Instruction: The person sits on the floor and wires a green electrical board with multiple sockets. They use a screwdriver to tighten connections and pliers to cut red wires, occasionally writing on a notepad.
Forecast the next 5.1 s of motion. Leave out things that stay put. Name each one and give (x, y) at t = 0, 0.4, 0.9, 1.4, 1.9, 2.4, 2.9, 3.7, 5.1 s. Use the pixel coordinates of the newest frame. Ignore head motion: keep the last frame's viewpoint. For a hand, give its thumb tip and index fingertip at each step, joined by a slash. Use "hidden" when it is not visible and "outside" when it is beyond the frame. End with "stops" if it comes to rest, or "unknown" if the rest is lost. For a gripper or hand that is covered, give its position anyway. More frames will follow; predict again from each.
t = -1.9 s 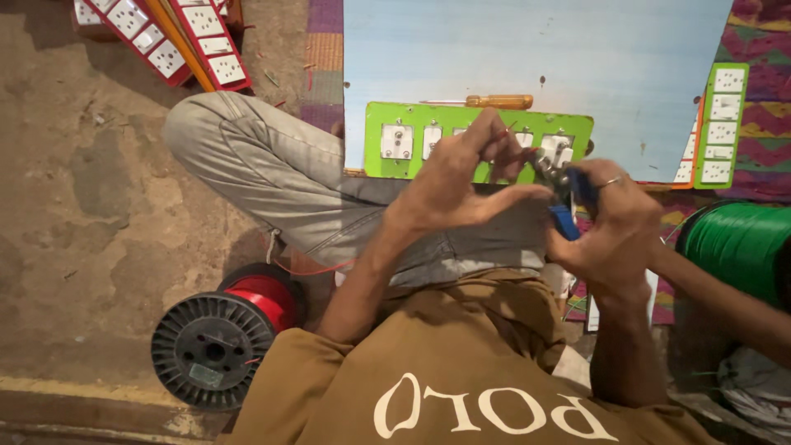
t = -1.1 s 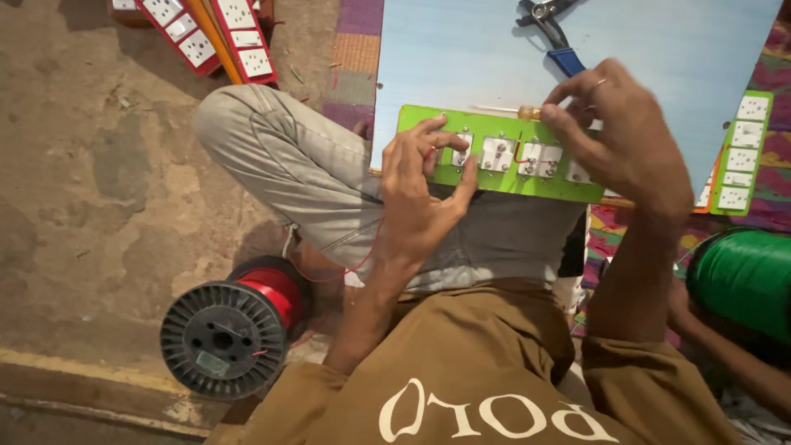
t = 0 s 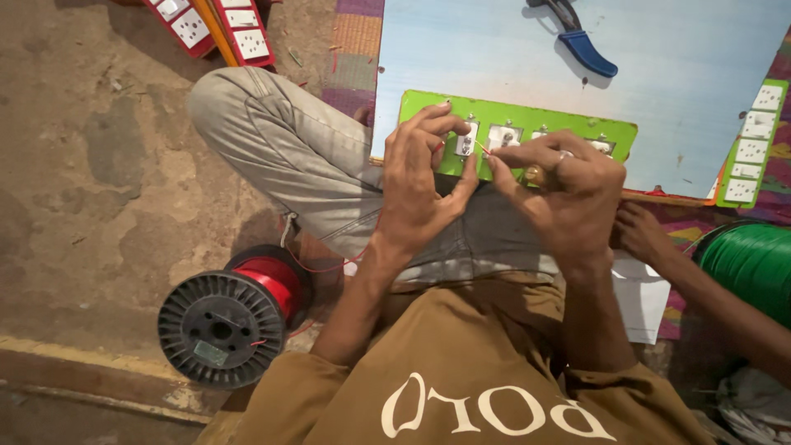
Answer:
yellow-handled screwdriver: (519, 167) (509, 156) (503, 149) (566, 129) (514, 144) (510, 147) (507, 148) (508, 155) (630, 174)
long red wire: (355, 258) (354, 256) (368, 239) (368, 239) (368, 232) (367, 235) (364, 234) (363, 234) (412, 247)
left hand: (473, 159)/(445, 150) (471, 157)/(446, 147) (471, 154)/(456, 131) (485, 151)/(454, 132) (480, 144)/(448, 139) (483, 144)/(453, 128) (476, 140)/(457, 128) (486, 146)/(459, 125) (582, 173)/(572, 147)
right hand: (496, 159)/(500, 143) (487, 150)/(493, 135) (485, 150)/(492, 131) (576, 108)/(640, 74) (504, 136)/(529, 126) (496, 158)/(494, 156) (499, 152)/(491, 139) (490, 161)/(502, 142) (679, 183)/(720, 163)

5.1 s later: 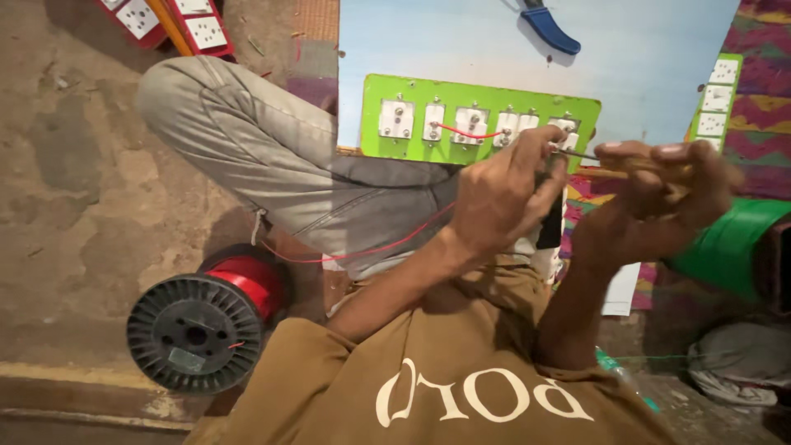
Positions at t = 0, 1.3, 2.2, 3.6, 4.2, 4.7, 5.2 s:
blue-handled wire cutter pliers: (544, 21) (544, 21) (544, 21) (544, 21) (663, 48) (531, 202) (518, 205)
yellow-handled screwdriver: (612, 161) (610, 170) (612, 166) (645, 68) (519, 90) stops
long red wire: (395, 242) (405, 245) (407, 242) (394, 226) (400, 233) (395, 231) (385, 231)
left hand: (564, 161)/(554, 134) (523, 189)/(550, 155) (532, 172)/(559, 144) (565, 159)/(562, 144) (580, 147)/(579, 109) (521, 175)/(518, 160) (516, 174)/(513, 165)
right hand: (660, 168)/(700, 147) (649, 170)/(659, 176) (657, 172)/(665, 170) (670, 82)/(715, 69) (683, 44)/(650, 40) (520, 219)/(504, 197) (497, 219)/(500, 200)

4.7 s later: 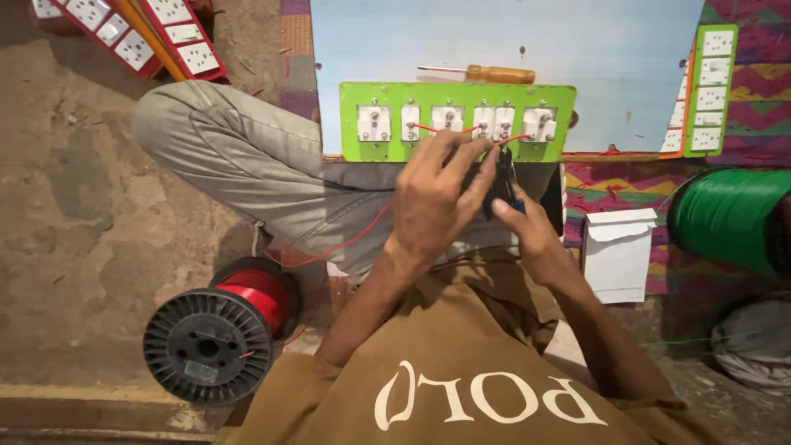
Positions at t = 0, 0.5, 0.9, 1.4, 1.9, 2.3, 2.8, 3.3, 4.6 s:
blue-handled wire cutter pliers: (509, 185) (501, 190) (518, 209) (566, 193) (570, 167) (581, 167) (523, 5) (513, 6) (513, 6)
yellow-handled screwdriver: (481, 73) (481, 73) (481, 73) (481, 73) (481, 73) (481, 73) (481, 73) hidden (534, 156)
long red wire: (371, 225) (362, 226) (364, 249) (368, 230) (376, 224) (379, 216) (354, 226) stops
left hand: (488, 159)/(483, 144) (485, 158)/(479, 149) (492, 190)/(489, 174) (495, 161)/(489, 147) (539, 135)/(530, 126) (547, 150)/(534, 124) (502, 143)/(484, 119) (495, 138)/(484, 113) (481, 149)/(486, 115)
right hand: (500, 203)/(487, 183) (482, 206)/(486, 188) (503, 207)/(521, 186) (534, 197)/(554, 174) (553, 183)/(574, 130) (560, 182)/(564, 156) (515, 61)/(520, 23) (734, 70)/(722, 40) (508, 133)/(514, 127)

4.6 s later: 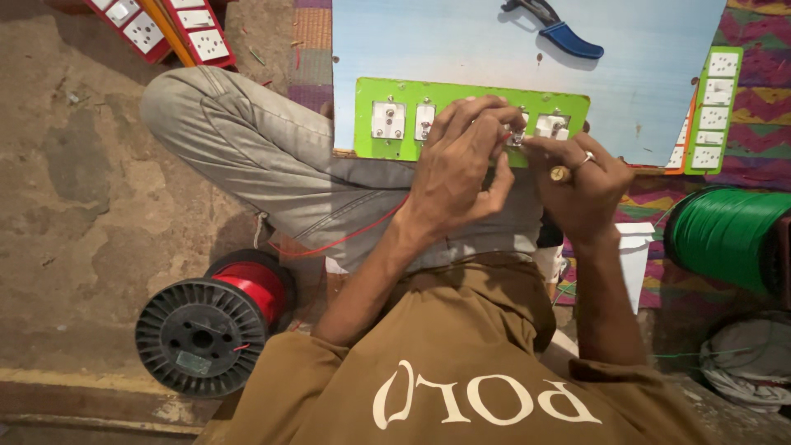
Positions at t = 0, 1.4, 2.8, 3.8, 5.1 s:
yellow-handled screwdriver: (552, 166) (554, 157) (561, 158) (531, 156) (536, 159)
long red wire: (371, 225) (369, 225) (368, 229) (355, 234) (364, 229)
left hand: (502, 156)/(511, 122) (518, 152)/(509, 133) (519, 149)/(501, 136) (482, 172)/(459, 172) (502, 150)/(491, 123)
right hand: (527, 141)/(535, 136) (575, 169)/(585, 158) (640, 185)/(636, 147) (555, 152)/(553, 151) (543, 161)/(574, 144)

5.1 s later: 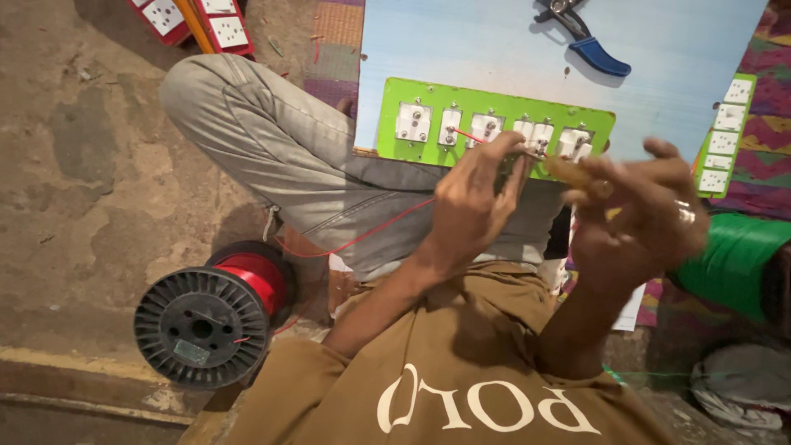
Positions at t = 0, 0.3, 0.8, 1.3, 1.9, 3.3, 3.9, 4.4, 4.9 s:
blue-handled wire cutter pliers: (581, 28) (581, 28) (581, 28) (581, 28) hidden (503, 224) (522, 227) (563, 212) (572, 204)
yellow-handled screwdriver: (564, 169) (558, 159) (554, 158) (563, 176) (528, 95) stops
long red wire: (377, 227) (379, 222) (377, 225) (380, 222) (380, 230) (333, 243) (352, 244) (375, 234) (377, 224)
left hand: (522, 159)/(514, 131) (520, 160)/(509, 132) (518, 157)/(503, 126) (527, 153)/(517, 118) (523, 158)/(519, 137) (458, 199)/(462, 183) (488, 201)/(450, 212) (517, 169)/(524, 145) (565, 191)/(526, 157)
right hand: (565, 172)/(600, 158) (544, 182)/(579, 162) (569, 170)/(593, 149) (565, 189)/(592, 164) unknown

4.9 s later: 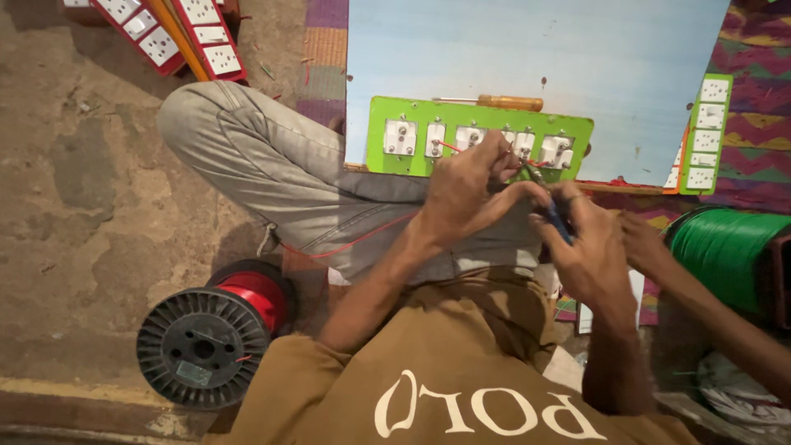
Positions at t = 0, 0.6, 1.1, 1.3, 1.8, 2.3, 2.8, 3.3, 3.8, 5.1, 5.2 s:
blue-handled wire cutter pliers: (550, 204) (514, 51) stops
yellow-handled screwdriver: (492, 101) (496, 107) (508, 142) (494, 159) (487, 181) (536, 167) (492, 190) (486, 188) (487, 186) (497, 161) (488, 160)
long red wire: (368, 235) (337, 236) (334, 232) (333, 235) (335, 232) (333, 228) (336, 229) (334, 229) (334, 232) (328, 238) (328, 238)
left hand: (545, 193)/(505, 163) (472, 168)/(452, 151) (467, 162)/(448, 142) (461, 160)/(448, 144) (461, 162)/(451, 142) (465, 149)/(433, 149) (444, 146)/(435, 136) (447, 147)/(434, 136) (446, 145)/(433, 136) (465, 170)/(448, 142) (464, 166)/(448, 142)
right hand: (540, 219)/(547, 200) (525, 104)/(525, 94) (547, 152)/(572, 127) (521, 150)/(538, 132) (485, 174)/(479, 166) (522, 168)/(531, 153) (471, 169)/(476, 160) (470, 167)/(472, 159) (470, 164)/(472, 154) (546, 161)/(577, 137) (516, 164)/(544, 148)

